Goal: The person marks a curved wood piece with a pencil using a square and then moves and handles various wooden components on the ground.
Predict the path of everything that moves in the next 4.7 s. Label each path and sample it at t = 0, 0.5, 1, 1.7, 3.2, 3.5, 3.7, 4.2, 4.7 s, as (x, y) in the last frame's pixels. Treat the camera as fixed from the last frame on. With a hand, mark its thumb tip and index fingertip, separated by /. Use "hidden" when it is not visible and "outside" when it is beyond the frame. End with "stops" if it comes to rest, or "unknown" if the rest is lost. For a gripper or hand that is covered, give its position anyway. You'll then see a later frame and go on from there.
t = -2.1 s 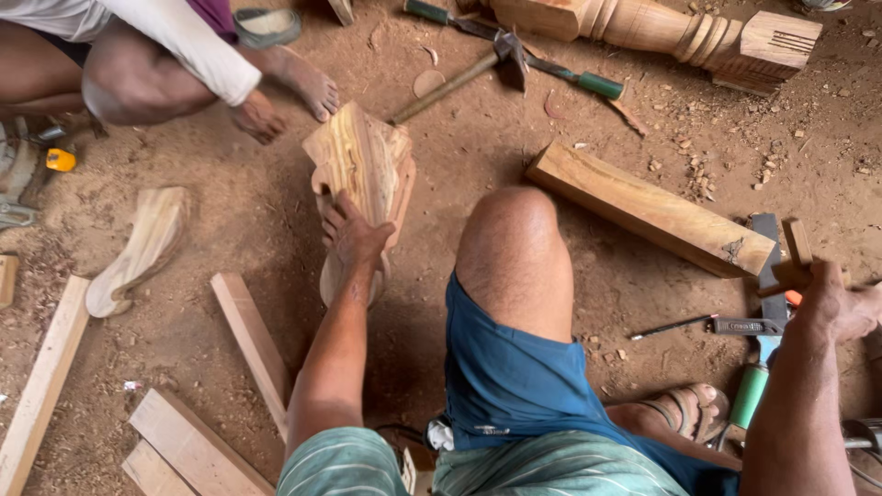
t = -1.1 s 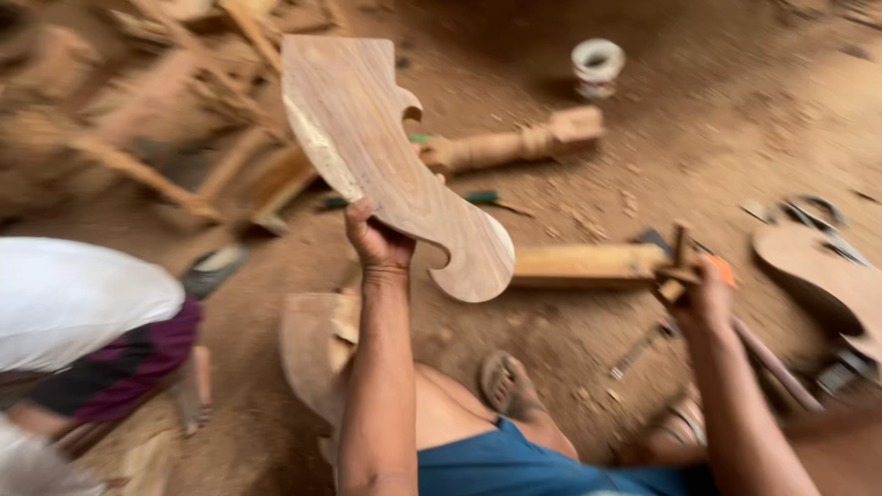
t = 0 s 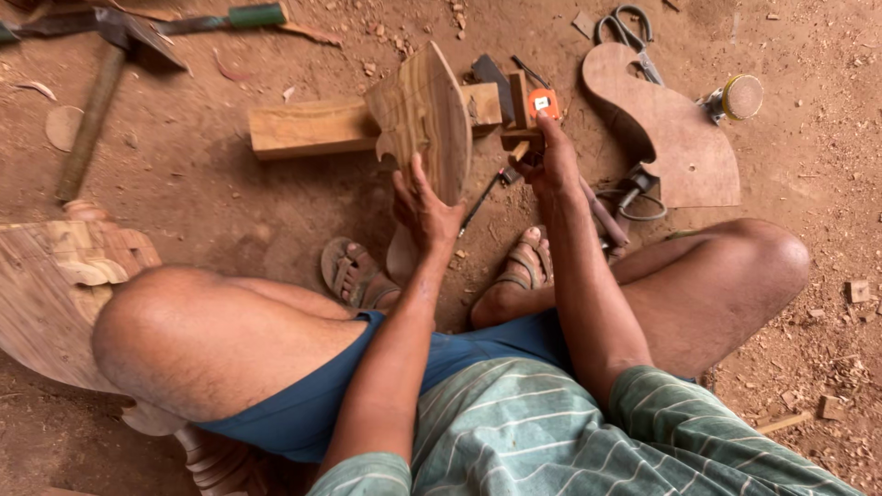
curved pinkish-brown wood piece: (427, 145) (428, 144) (432, 147) (441, 147) (384, 164) (380, 161) (387, 162) (386, 166) (387, 171)
wooden marking gauge: (521, 127) (529, 130) (529, 140) (545, 142) (559, 153) stops
pencil: (480, 203) (480, 203) (480, 203) (480, 203) (480, 203) (480, 203) (480, 203) (495, 212) (457, 167)
left hand: (462, 198)/(407, 157) (423, 184)/(400, 171) (401, 181)/(393, 176) (462, 227)/(428, 163) (360, 175)/(363, 163) (358, 145)/(355, 144) (366, 147)/(357, 145) (384, 162)/(324, 145) (372, 146)/(336, 148)
right hand: (544, 116)/(525, 122) (543, 119)/(539, 129) (542, 130)/(533, 141) (567, 128)/(534, 138) (501, 181)/(493, 183) (496, 193)/(490, 192) (493, 197)/(486, 195) (497, 197)/(495, 195) (483, 177)/(476, 170)

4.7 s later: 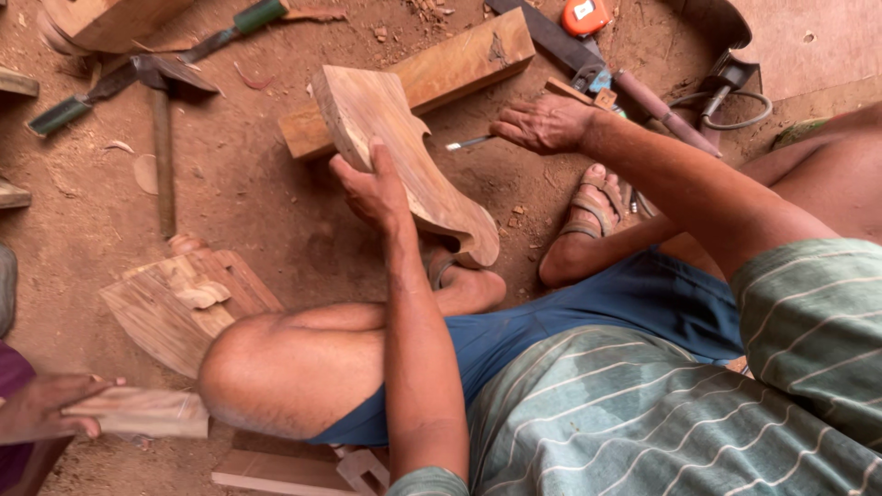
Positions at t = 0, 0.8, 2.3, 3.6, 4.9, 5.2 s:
curved pinkish-brown wood piece: (402, 163) (391, 155) (420, 115) (401, 53) (405, 52) (397, 48)
pencil: (475, 142) (439, 161) (496, 161) (460, 192) (494, 159) (497, 147)
left hand: (378, 143)/(345, 153) (358, 137)/(327, 143) (430, 101)/(375, 88) (452, 56)/(397, 48) (458, 71)/(377, 51) (447, 97)/(378, 66)
right hand: (512, 137)/(504, 130) (426, 152)/(418, 146) (488, 81)/(493, 86) (452, 105)/(448, 81) (469, 89)/(469, 69) (474, 77)/(476, 67)

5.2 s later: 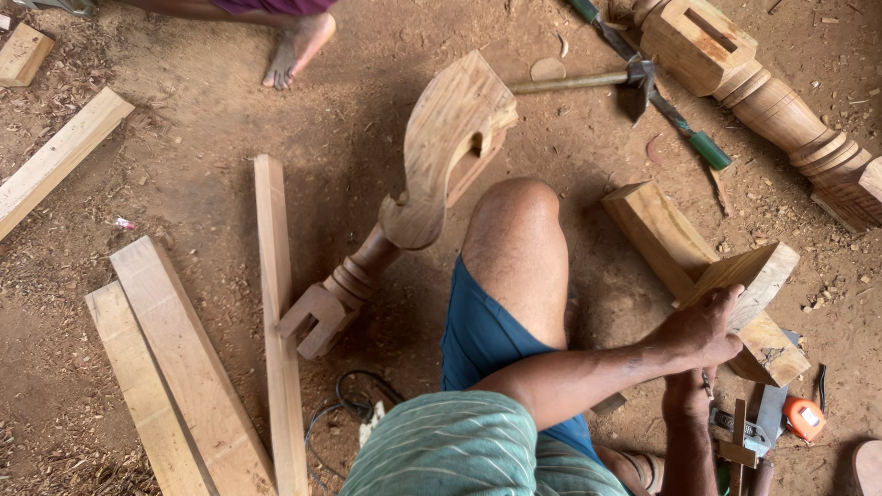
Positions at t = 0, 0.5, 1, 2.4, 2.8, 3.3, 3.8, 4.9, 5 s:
curved pinkish-brown wood piece: (724, 292) (725, 304) (731, 305) (682, 312) (660, 318) (674, 342) (654, 285) (641, 259) (632, 259)
pencil: (707, 383) (705, 392) (706, 394) (654, 372) (660, 377) (662, 384) (727, 484) (706, 445) (749, 462)
metal try square: (770, 408) (770, 408) (770, 408) (770, 408) (770, 408) (770, 408) (770, 408) (766, 397) (807, 399)
left hand: (736, 341)/(731, 286) (731, 348)/(731, 293) (727, 352)/(731, 297) (703, 345)/(682, 295) (640, 285)/(648, 277) (663, 316)/(640, 317) (656, 262)/(645, 242) (722, 280)/(740, 282) (712, 282)/(731, 282)
right hand: (692, 345)/(684, 342) (689, 352)/(681, 349) (696, 355)/(687, 347) (640, 352)/(664, 341) (657, 349)/(654, 341) (666, 358)/(667, 355) (722, 467)/(742, 488) (711, 436)/(720, 449) (738, 444)/(743, 451)

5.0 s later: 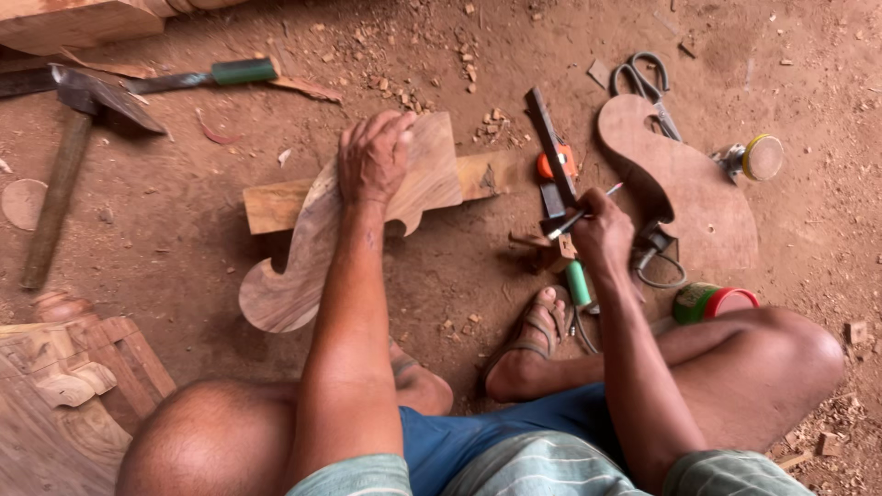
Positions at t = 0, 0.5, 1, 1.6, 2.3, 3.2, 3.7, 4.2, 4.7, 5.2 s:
pencil: (584, 211) (476, 251) (473, 246) (475, 242) (471, 236) (470, 238) (469, 239) (471, 239) (472, 236) (472, 214)
metal try square: (554, 158) (435, 166) stops
left hand: (399, 134)/(407, 112) (392, 123)/(395, 92) (438, 179)/(417, 108) (438, 178)/(417, 113) (434, 177)/(413, 112) (436, 176)/(414, 112) (435, 179)/(416, 117) (436, 180)/(415, 115) (437, 178)/(417, 116) (437, 213)/(407, 107)
right hand: (566, 208)/(574, 205) (454, 230)/(450, 220) (455, 227)/(451, 219) (456, 226)/(452, 220) (450, 220)/(448, 216) (451, 221)/(448, 216) (450, 223)/(448, 219) (451, 221)/(447, 217) (452, 220)/(447, 216) (445, 208)/(441, 207)

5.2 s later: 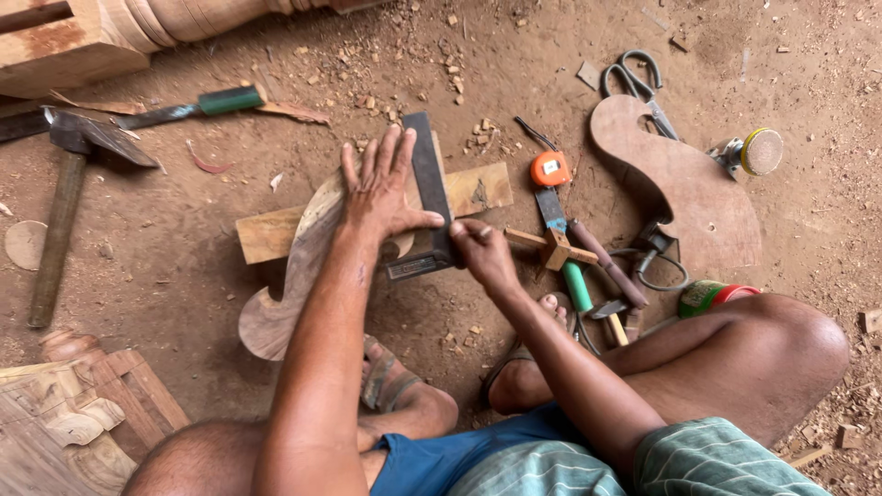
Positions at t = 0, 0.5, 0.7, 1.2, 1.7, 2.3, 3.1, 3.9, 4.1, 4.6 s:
curved pinkish-brown wood piece: (325, 241) (326, 238) (324, 240) (323, 242) (325, 241) (358, 189) (73, 396) (282, 427) (290, 422) (319, 461)
pencil: (475, 231) (474, 181) (463, 182) (469, 197) (494, 253) hidden hidden hidden hidden hidden
metal try square: (430, 190) (429, 191) (428, 190) (431, 190) (434, 187) (517, 139) (545, 183) (492, 119) (518, 134) (538, 197)
left hand: (441, 232)/(405, 130) (439, 231)/(403, 126) (438, 232)/(403, 127) (443, 230)/(403, 126) (443, 228)/(407, 126) (363, 217)/(306, 169) (136, 249)/outside (335, 415)/(278, 427) (344, 408)/(284, 425) (367, 459)/(314, 460)
right hand: (448, 228)/(444, 227) (458, 169)/(455, 145) (444, 168)/(444, 142) (448, 183)/(447, 159) (470, 246)/(465, 236) (514, 191)/(520, 178) (474, 211)/(480, 200) (429, 207)/(433, 193) (437, 204)/(441, 190) (430, 231)/(432, 216)

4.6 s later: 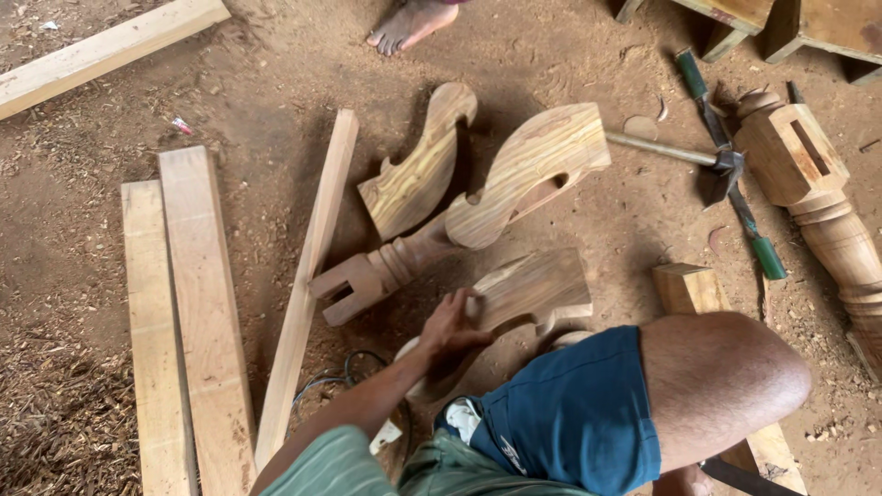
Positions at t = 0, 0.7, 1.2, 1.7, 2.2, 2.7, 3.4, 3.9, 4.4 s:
curved pinkish-brown wood piece: (507, 300) (327, 169) (297, 182) (303, 162) (321, 152) stops
curved yellow-streaked wood piece: (422, 168) (422, 168) (422, 168) (422, 168) (416, 131) (427, 104) (447, 60) (495, 37) outside
metal try square: (744, 479) (750, 454) (748, 452) (735, 448) (735, 459) (750, 457) (752, 458) (753, 460) (734, 445)
left hand: (489, 340)/(472, 291) (342, 214)/(290, 178) (305, 229)/(254, 192) (369, 190)/(349, 168) (376, 199)/(368, 210) (433, 164)/(402, 115) (477, 66)/(439, 37) (446, 19)/(475, 8) outside
right hand: (666, 382)/(668, 382) (653, 368)/(657, 367) (663, 384)/(667, 383) (652, 374)/(657, 372) (640, 377)/(646, 376) (644, 389)/(651, 388) (662, 403)/(669, 404) (658, 389)/(668, 389) (687, 436)/(692, 434)

